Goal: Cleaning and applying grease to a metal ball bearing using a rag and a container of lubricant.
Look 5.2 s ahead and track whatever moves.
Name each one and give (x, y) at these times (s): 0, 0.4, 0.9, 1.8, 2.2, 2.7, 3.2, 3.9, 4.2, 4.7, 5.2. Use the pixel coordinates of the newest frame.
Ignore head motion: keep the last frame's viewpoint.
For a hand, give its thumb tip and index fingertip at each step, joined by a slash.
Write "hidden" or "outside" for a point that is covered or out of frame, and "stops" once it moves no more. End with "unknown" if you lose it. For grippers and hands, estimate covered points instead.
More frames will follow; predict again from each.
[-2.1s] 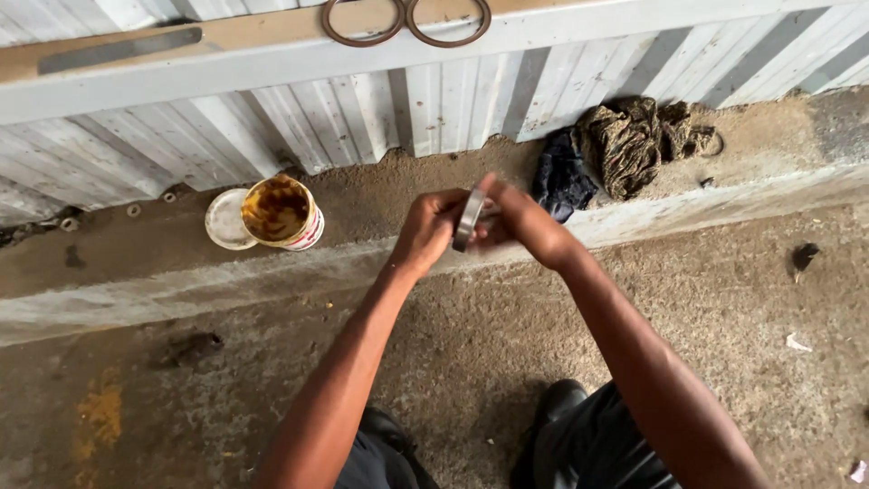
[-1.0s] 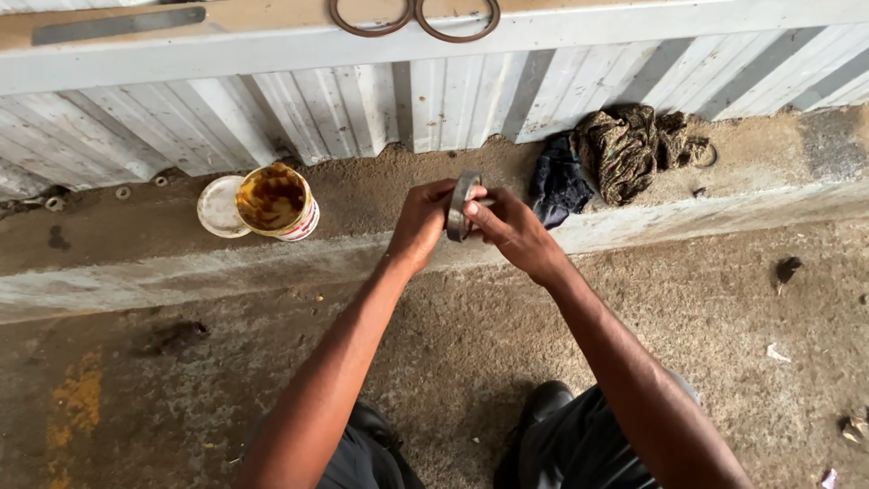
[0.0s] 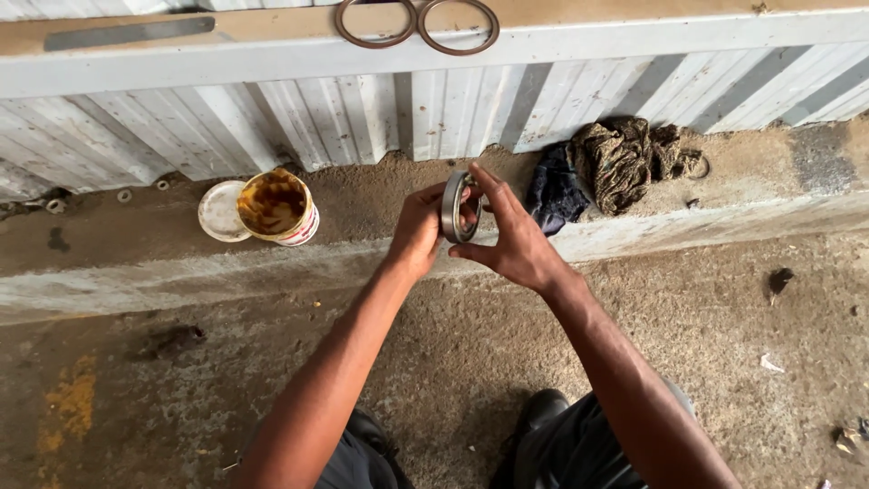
steel ball bearing: (460, 206) (458, 204) (443, 209) (432, 213) (443, 216) (441, 214) (434, 207) (439, 214) (449, 223) stops
left hand: (464, 195)/(472, 188) (461, 190)/(471, 187) (433, 192)/(445, 195) (369, 170)/(437, 193) (373, 167)/(448, 197) (369, 169)/(445, 191) (364, 164)/(442, 184) (371, 166)/(444, 192) (388, 165)/(455, 201) (384, 169)/(451, 200) (384, 168)/(449, 204)
right hand: (451, 259)/(478, 163) (474, 207)/(484, 173) (488, 195)/(476, 198) (478, 225)/(476, 229) (491, 203)/(487, 216) (489, 196)/(482, 215) (471, 233)/(473, 245) (473, 239)/(474, 247) (489, 202)/(488, 213) (485, 217)/(479, 229) (480, 232)/(479, 240)

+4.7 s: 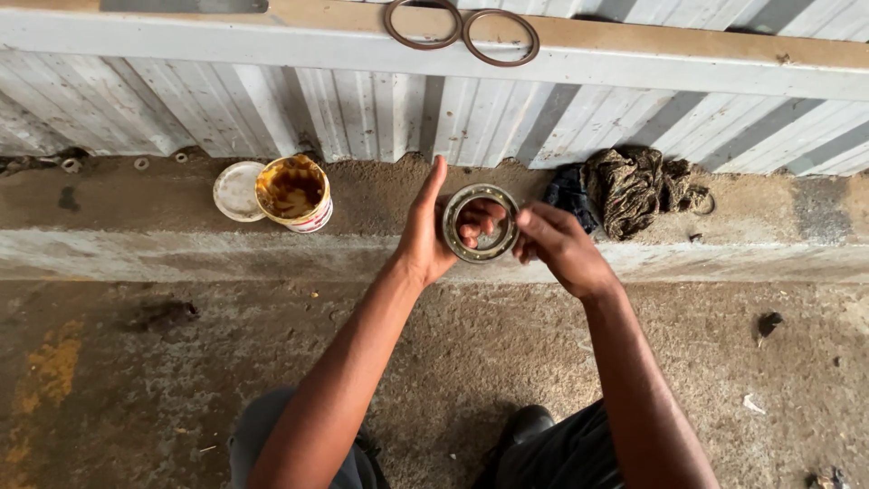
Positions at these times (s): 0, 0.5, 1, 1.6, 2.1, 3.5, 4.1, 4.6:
steel ball bearing: (481, 223) (479, 220) (484, 225) (479, 220) (488, 228) (506, 193) (493, 200) (483, 213)
left hand: (432, 162)/(490, 201) (432, 161)/(487, 205) (441, 162)/(495, 204) (431, 162)/(488, 197) (447, 164)/(498, 207) (506, 208)/(502, 179) (457, 172)/(486, 189) (443, 166)/(476, 188)
right hand: (519, 223)/(509, 234) (513, 236)/(509, 245) (522, 221)/(518, 229) (517, 235)/(512, 246) (526, 212)/(519, 223) (533, 205)/(519, 205) (522, 206)/(508, 201) (524, 202)/(509, 209)

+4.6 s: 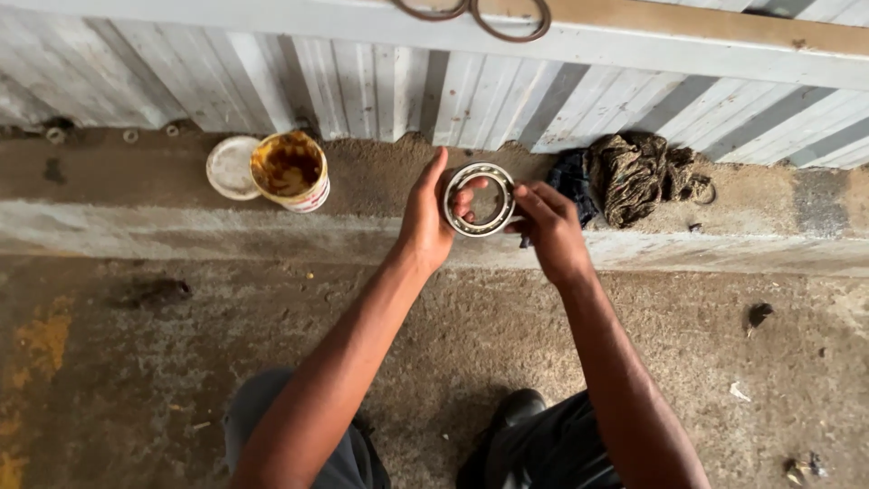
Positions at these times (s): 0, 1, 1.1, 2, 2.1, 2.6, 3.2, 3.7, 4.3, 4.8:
steel ball bearing: (479, 200) (482, 190) (485, 195) (480, 192) (481, 192) (491, 204) (484, 197) (495, 211) (484, 195) (499, 214)
left hand: (439, 150)/(473, 174) (420, 145)/(481, 165) (424, 147)/(486, 164) (422, 145)/(482, 170) (423, 145)/(481, 169) (440, 151)/(493, 182) (427, 146)/(485, 172) (446, 155)/(499, 184) (425, 147)/(482, 165) (451, 159)/(502, 193)
right hand: (522, 189)/(506, 196) (515, 200)/(500, 203) (529, 185)/(516, 193) (500, 227)/(492, 232) (506, 219)/(495, 225) (529, 192)/(524, 203) (505, 225)/(497, 235) (531, 194)/(527, 205) (522, 209)/(511, 225) (534, 189)/(529, 200)

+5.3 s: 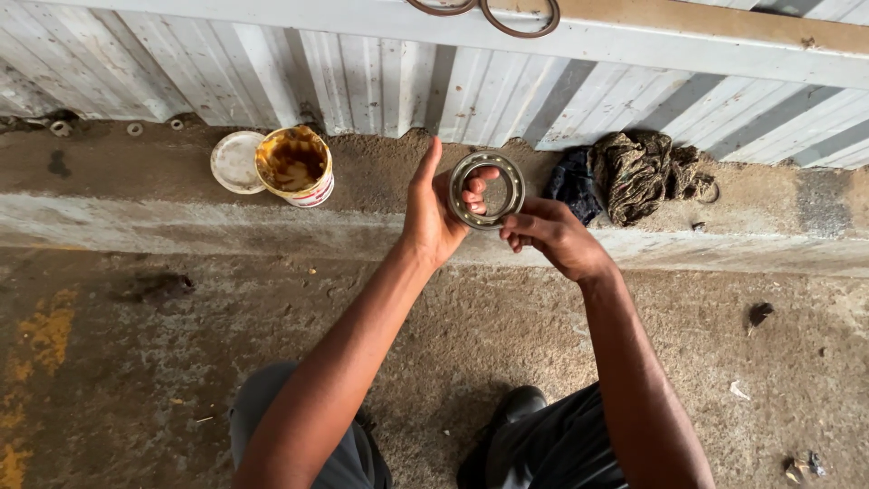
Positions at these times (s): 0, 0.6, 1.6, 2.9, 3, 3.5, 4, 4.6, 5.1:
steel ball bearing: (486, 190) (506, 212) (502, 208) (498, 204) (496, 201) (487, 194) (490, 196) (483, 190) (479, 188)
left hand: (430, 142)/(489, 165) (462, 154)/(510, 192) (454, 152)/(507, 189) (448, 150)/(501, 185) (446, 150)/(500, 180) (433, 144)/(487, 167) (437, 146)/(491, 178) (429, 141)/(483, 165) (422, 140)/(478, 158)
right hand: (512, 218)/(504, 220) (539, 183)/(533, 191) (539, 182)/(531, 191) (539, 184)/(526, 194) (535, 187)/(525, 195) (522, 202)/(510, 216) (526, 191)/(514, 194) (529, 183)/(514, 195) (504, 214)/(497, 225)

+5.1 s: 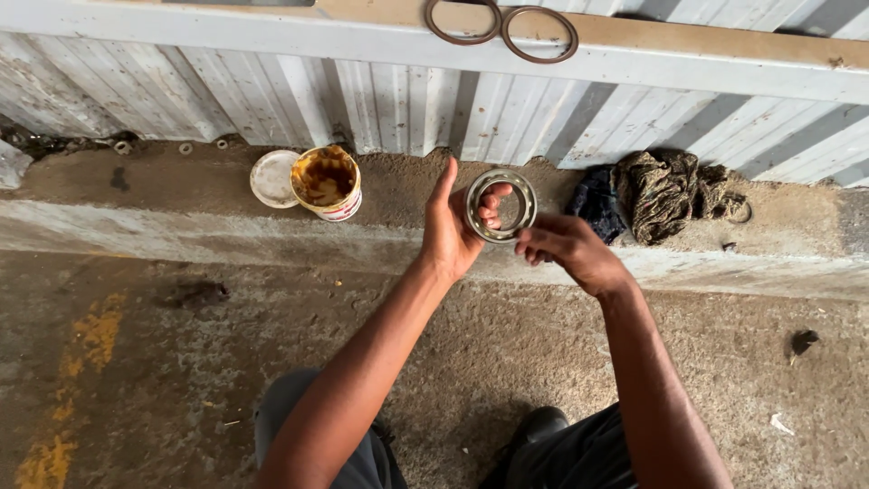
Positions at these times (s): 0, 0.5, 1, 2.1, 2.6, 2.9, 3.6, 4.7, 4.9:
steel ball bearing: (501, 205) (510, 213) (502, 208) (502, 206) (521, 226) (519, 227) (518, 227) (526, 230) (525, 216)
left hand: (446, 160)/(500, 177) (457, 164)/(510, 195) (449, 163)/(501, 179) (450, 162)/(502, 177) (512, 221)/(527, 219) (508, 222)/(523, 216) (507, 224)/(521, 223) (498, 179)/(532, 217) (491, 170)/(530, 201)
right hand: (525, 231)/(519, 241) (552, 203)/(540, 215) (521, 234)/(516, 244) (520, 239)/(509, 249) (535, 227)/(529, 203) (514, 247)/(527, 194) (523, 210)/(522, 188) (564, 199)/(578, 184) (573, 195)/(574, 185)

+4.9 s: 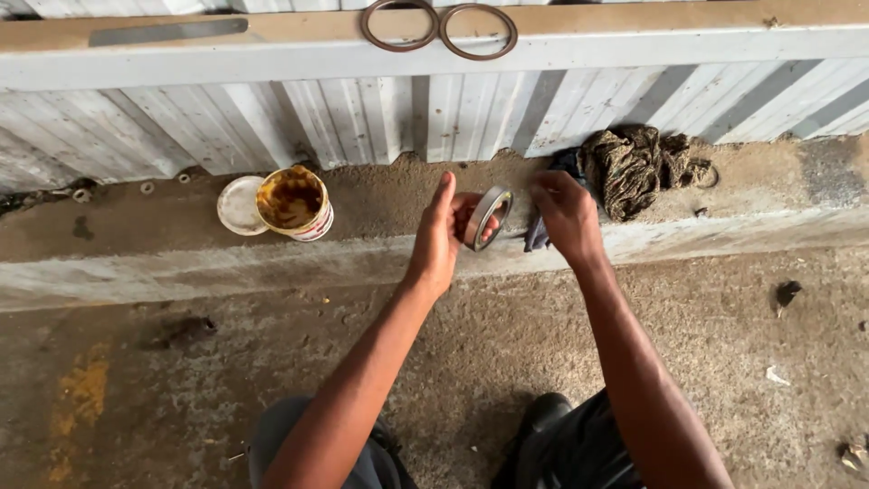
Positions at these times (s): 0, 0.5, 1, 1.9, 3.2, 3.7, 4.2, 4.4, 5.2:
left hand: (445, 178)/(492, 203) (446, 181)/(480, 204) (458, 186)/(495, 216) (459, 196)/(489, 229) (457, 189)/(494, 218) (446, 187)/(477, 208) (456, 192)/(490, 222) (456, 189)/(495, 213) (460, 190)/(489, 223)
right hand: (537, 189)/(538, 178) (456, 251)/(482, 184) (538, 195)/(546, 174) (532, 187)/(532, 183) (531, 188)/(533, 173) (457, 241)/(489, 181) (519, 197)/(540, 159) (520, 187)/(530, 167) (495, 197)/(507, 168)

